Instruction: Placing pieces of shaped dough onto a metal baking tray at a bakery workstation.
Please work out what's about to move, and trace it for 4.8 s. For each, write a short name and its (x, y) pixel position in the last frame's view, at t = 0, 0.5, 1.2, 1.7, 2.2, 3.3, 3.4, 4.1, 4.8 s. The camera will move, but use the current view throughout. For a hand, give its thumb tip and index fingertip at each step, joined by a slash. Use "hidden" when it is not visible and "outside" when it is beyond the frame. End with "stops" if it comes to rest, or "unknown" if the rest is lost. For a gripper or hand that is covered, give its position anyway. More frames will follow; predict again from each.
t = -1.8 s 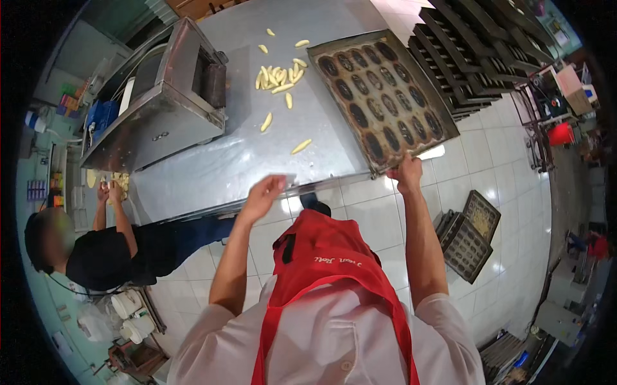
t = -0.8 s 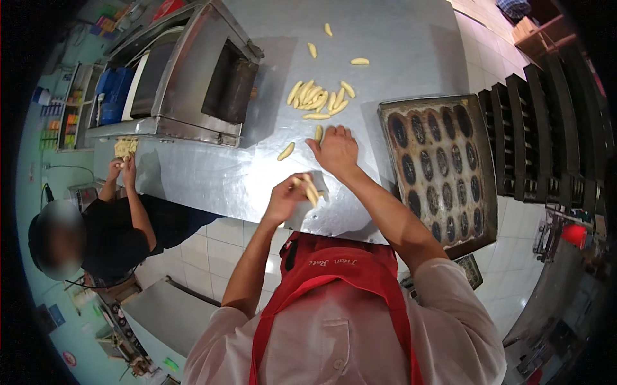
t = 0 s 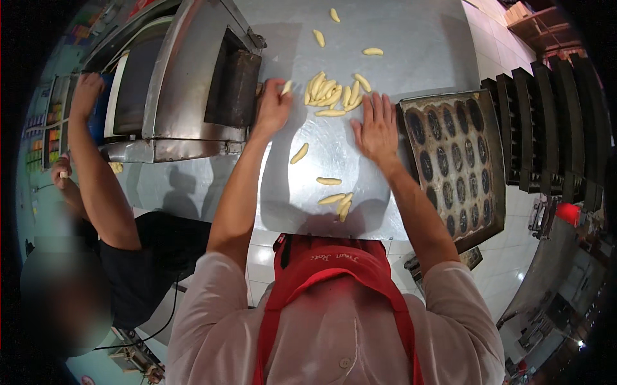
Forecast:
tapered yellow dough piece: (367, 136) (394, 141) (419, 122) stops
tapered yellow dough piece: hidden hidden (369, 185) (372, 180) (374, 175) (422, 126) (459, 111) (449, 118) (438, 126)
left hand: (292, 95)/(286, 90) (301, 146)/(302, 144) (298, 188)/(295, 170) (300, 207)/(291, 183) (307, 181)/(309, 171) (293, 149)/(290, 143) (292, 146)/(284, 143) (283, 193)/(278, 191) (295, 187)/(294, 173)
right hand: (354, 121)/(369, 96) (397, 152)/(401, 145) (367, 193)/(373, 172) (354, 184)/(362, 161) (370, 201)/(371, 182) (424, 140)/(431, 134) (445, 124)/(455, 120) (419, 117)/(430, 112) (336, 163)/(347, 133)

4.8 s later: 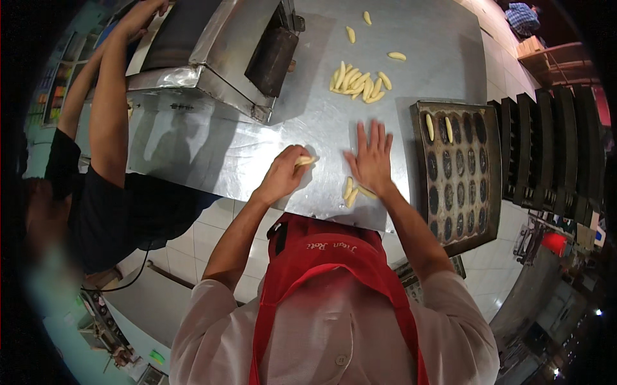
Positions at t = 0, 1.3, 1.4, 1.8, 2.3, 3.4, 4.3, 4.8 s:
tapered yellow dough piece: hidden (483, 126) (454, 129) stops
tapered yellow dough piece: hidden (345, 162) (345, 162) (314, 160) (307, 153) (469, 128) stops
tapered yellow dough piece: hidden hidden (368, 168) (368, 168) (371, 172) (495, 131) (483, 129) (480, 129)
bunch of yellow dough pieces: (355, 83) (355, 83) (355, 83) (355, 83) (355, 83) (355, 83) (355, 83) (350, 96)
left hand: (306, 167)/(307, 154) (480, 121)/(473, 90) (437, 112)/(428, 85) (309, 166)/(304, 150) (305, 152)/(303, 148) (510, 120)/(508, 94) (310, 123)/(306, 111) (344, 95)/(334, 92)
right hand: (349, 151)/(363, 124) (473, 130)/(485, 127) (455, 136)/(468, 128) (453, 130)/(462, 124) (371, 172)/(376, 162) (487, 138)/(491, 134) (473, 126)/(481, 125) (354, 102)/(362, 100)

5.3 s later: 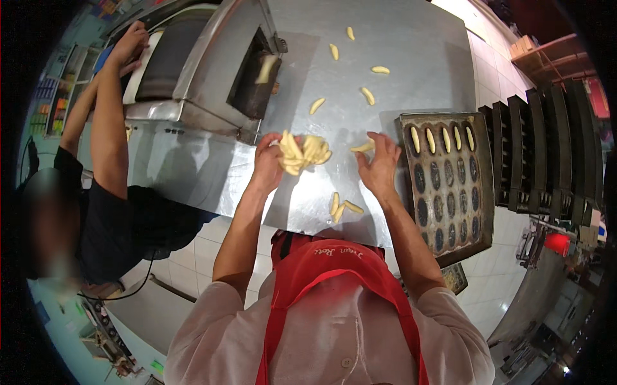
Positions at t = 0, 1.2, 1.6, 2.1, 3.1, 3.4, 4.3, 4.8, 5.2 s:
bunch of yellow dough pieces: (303, 152) (332, 118) stops
tapered yellow dough piece: hidden hidden hidden hidden hidden hidden hidden (380, 201) (427, 177)
tapered yellow dough piece: hidden hidden hidden hidden hidden hidden hidden (363, 179) (400, 146)
left hand: (281, 147)/(283, 134) (315, 113)/(307, 114) (327, 119)/(319, 108) (316, 123)/(311, 112) (286, 209)/(274, 188) (281, 183)/(281, 177) (322, 151)/(324, 149) (364, 185)/(366, 173) (412, 158)/(412, 151)
right hand: (361, 153)/(369, 136) (359, 143)/(364, 140) (369, 168)/(377, 162) (359, 138)/(381, 115) (338, 170)/(346, 166) (371, 215)/(384, 196) (369, 153)/(369, 140) (384, 206)/(390, 201) (421, 192)/(433, 186)

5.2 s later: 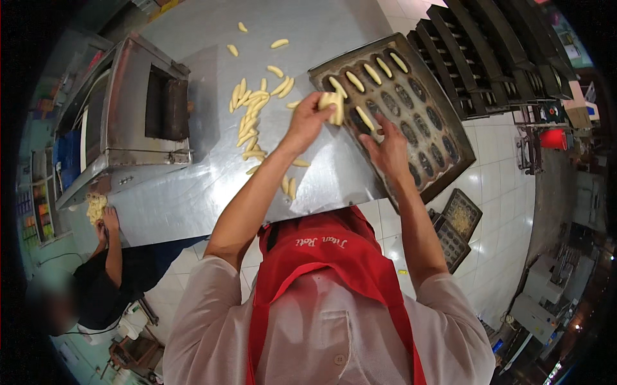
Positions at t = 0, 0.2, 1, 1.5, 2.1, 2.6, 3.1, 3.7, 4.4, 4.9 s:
tapered yellow dough piece: (328, 101) (369, 77) (382, 107) (382, 107) (382, 107) (382, 107) (382, 107) (382, 107) (379, 104) (380, 109)
tapered yellow dough piece: (337, 109) (405, 90) (397, 98) (397, 98) (397, 98) (397, 98) hidden hidden (392, 96) (395, 99)
tapered yellow dough piece: hidden hidden hidden (295, 159) (326, 148) (406, 87) (410, 92) stops
tapered yellow dough piece: hidden hidden hidden hidden hidden hidden hidden (255, 177) (266, 194) (254, 186)
left hand: (338, 105)/(337, 98) (380, 84)/(378, 74) (364, 119)/(354, 113) (255, 161)/(259, 149) (237, 185)/(224, 167) (229, 203)/(224, 198) (260, 178)/(255, 163) (257, 180)/(254, 172) (268, 195)/(264, 189) (258, 190)/(256, 182)
right hand: (369, 135)/(379, 123) (392, 109)/(406, 97) (356, 134)/(357, 116) (300, 151)/(308, 117) (344, 152)/(344, 146) (402, 104)/(409, 95) (322, 189)/(323, 162) (342, 177)/(342, 164) (377, 109)/(383, 103) (359, 123)/(365, 115)

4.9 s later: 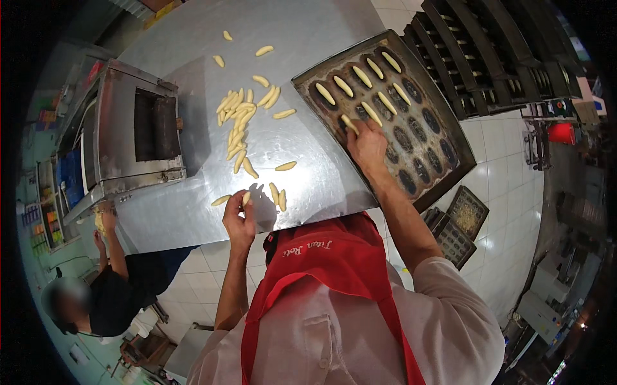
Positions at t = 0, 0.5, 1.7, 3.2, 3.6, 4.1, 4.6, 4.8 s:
tapered yellow dough piece: (246, 198) (261, 183) (408, 79) hidden (408, 79) (409, 82) stops
tapered yellow dough piece: hidden hidden hidden (219, 118) (227, 180) (239, 192) (219, 198) (211, 201)
left hand: (250, 202)/(247, 194) (264, 184)/(261, 178) (306, 182)/(300, 166) (223, 113)/(219, 114) (233, 173)/(232, 173) (245, 187)/(239, 186) (211, 202)/(215, 201) (207, 198)/(207, 195)
right hand: (348, 129)/(355, 120) (392, 98)/(400, 90) (408, 86)/(412, 80) (401, 92)/(409, 83) (415, 90)/(419, 82) (388, 63)/(395, 57) (295, 151)/(292, 137) (298, 173)/(292, 163)

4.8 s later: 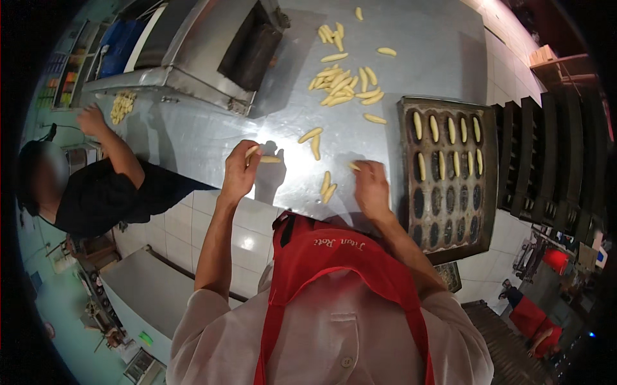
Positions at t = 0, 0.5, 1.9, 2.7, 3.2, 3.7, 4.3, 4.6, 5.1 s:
tapered yellow dough piece: (354, 167) hidden (422, 205) stops
tapered yellow dough piece: (252, 151) (278, 139) (438, 202) stops
tapered yellow dough piece: hidden hidden (478, 207) (453, 201) stops
tapered yellow dough piece: hidden (330, 192) (330, 192) (330, 192) (346, 193) (353, 197) (361, 202) (413, 200) (477, 196)
left hand: (257, 149)/(257, 145) (280, 142)/(279, 135) (473, 201)/(476, 193) (301, 136)/(285, 128) (305, 150)/(294, 141) (341, 79)/(330, 72) (369, 73)/(363, 65) (354, 119)/(343, 110) (297, 111)/(292, 103)
right hand: (354, 176)/(355, 165) (349, 147)/(372, 125) (465, 218)/(474, 216) (444, 205)/(457, 195) (342, 196)/(349, 193) (359, 154)/(382, 136) (363, 213)/(372, 202) (430, 202)/(439, 197) (473, 202)/(478, 198)

